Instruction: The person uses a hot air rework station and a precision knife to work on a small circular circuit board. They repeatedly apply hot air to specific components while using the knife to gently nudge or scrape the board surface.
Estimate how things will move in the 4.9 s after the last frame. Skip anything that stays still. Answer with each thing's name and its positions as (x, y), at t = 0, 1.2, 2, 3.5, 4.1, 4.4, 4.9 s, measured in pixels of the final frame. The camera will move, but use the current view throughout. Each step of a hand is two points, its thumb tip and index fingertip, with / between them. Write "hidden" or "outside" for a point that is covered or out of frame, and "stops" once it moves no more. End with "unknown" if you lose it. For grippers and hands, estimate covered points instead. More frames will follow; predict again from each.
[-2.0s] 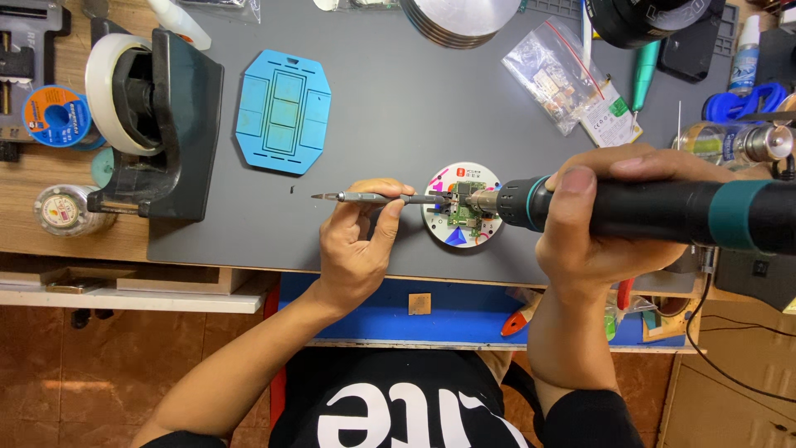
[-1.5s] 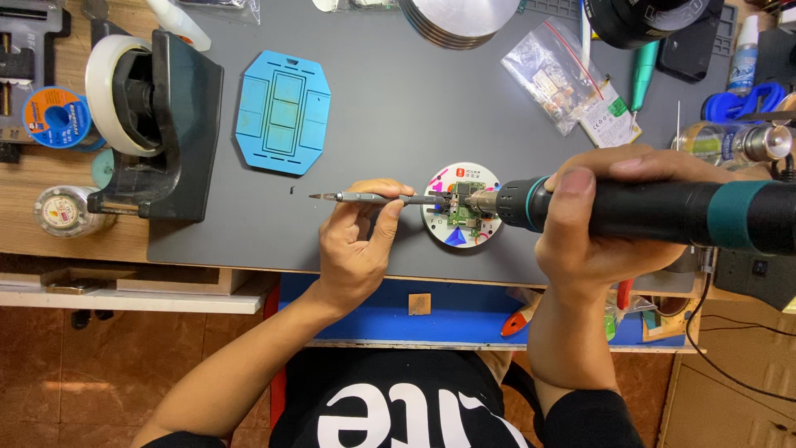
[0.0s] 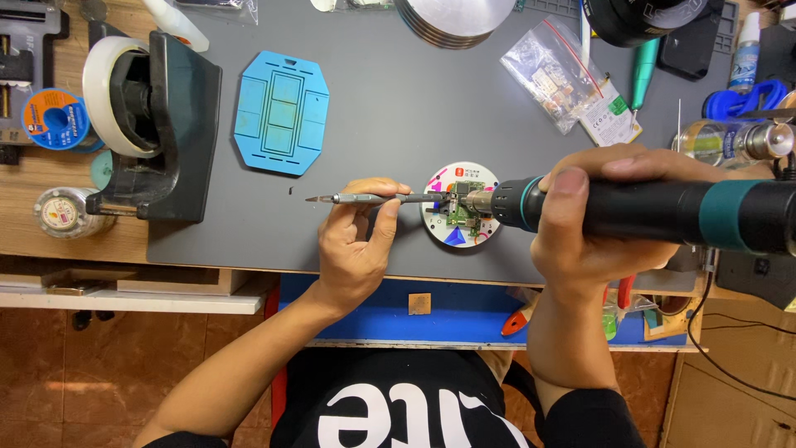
black and teal hot air gun: (634, 210) (637, 208) (643, 211) (648, 212) (648, 222) stops
metal precision knife: (374, 199) (376, 198) (375, 200) (368, 198) (429, 302) (442, 307) (439, 305)
left hand: (391, 205)/(393, 194) (392, 204)/(395, 191) (392, 206)/(393, 193) (386, 203)/(387, 192) (444, 295)/(442, 285) (443, 300)/(450, 299) (449, 299)/(449, 296)
right hand: (579, 160)/(629, 174) (585, 161)/(632, 171) (591, 161)/(641, 173) (597, 161)/(650, 174) (594, 172)/(645, 185) (600, 168)/(643, 182) (598, 166)/(647, 179)

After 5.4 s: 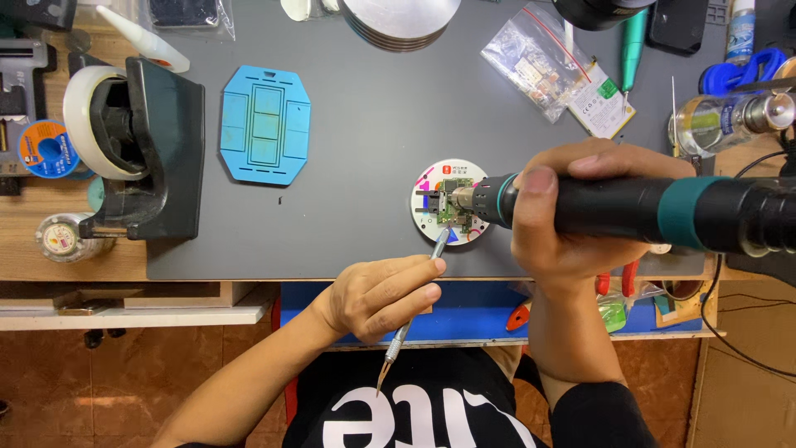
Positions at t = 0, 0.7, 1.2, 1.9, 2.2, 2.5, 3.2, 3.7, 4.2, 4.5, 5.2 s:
black and teal hot air gun: (609, 208) (615, 208) (626, 206) stops
metal precision knife: (414, 306) (437, 303) stops
left hand: (420, 301)/(431, 292) (445, 288)/(453, 285) (449, 279)/(457, 279) (450, 276)/(458, 275) (451, 276)/(456, 276) (448, 277)/(454, 276) (451, 278)/(459, 277) (452, 279)/(462, 277) (453, 278)/(462, 278) (453, 280)/(459, 278) (447, 283)/(455, 284)
right hand: (547, 159)/(600, 165) (555, 161)/(607, 164) (573, 157)/(620, 166) stops

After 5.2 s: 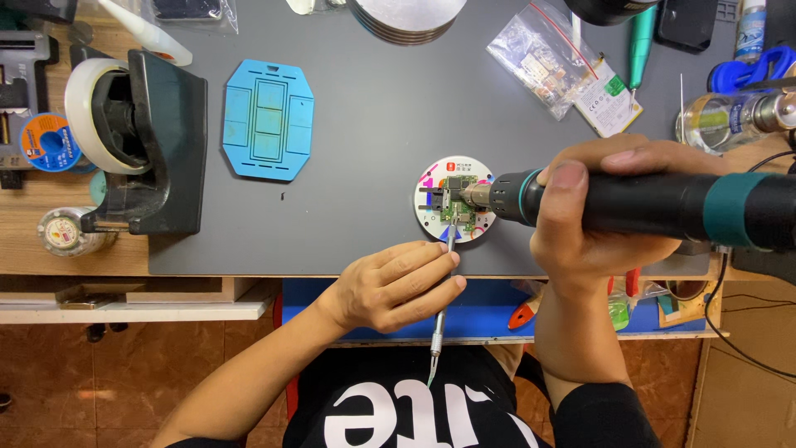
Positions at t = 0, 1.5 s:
black and teal hot air gun: (634, 205) (663, 222)
left hand: (450, 281)/(458, 282) (442, 280)/(458, 263)
right hand: (579, 152)/(629, 165) (622, 170)/(681, 186)

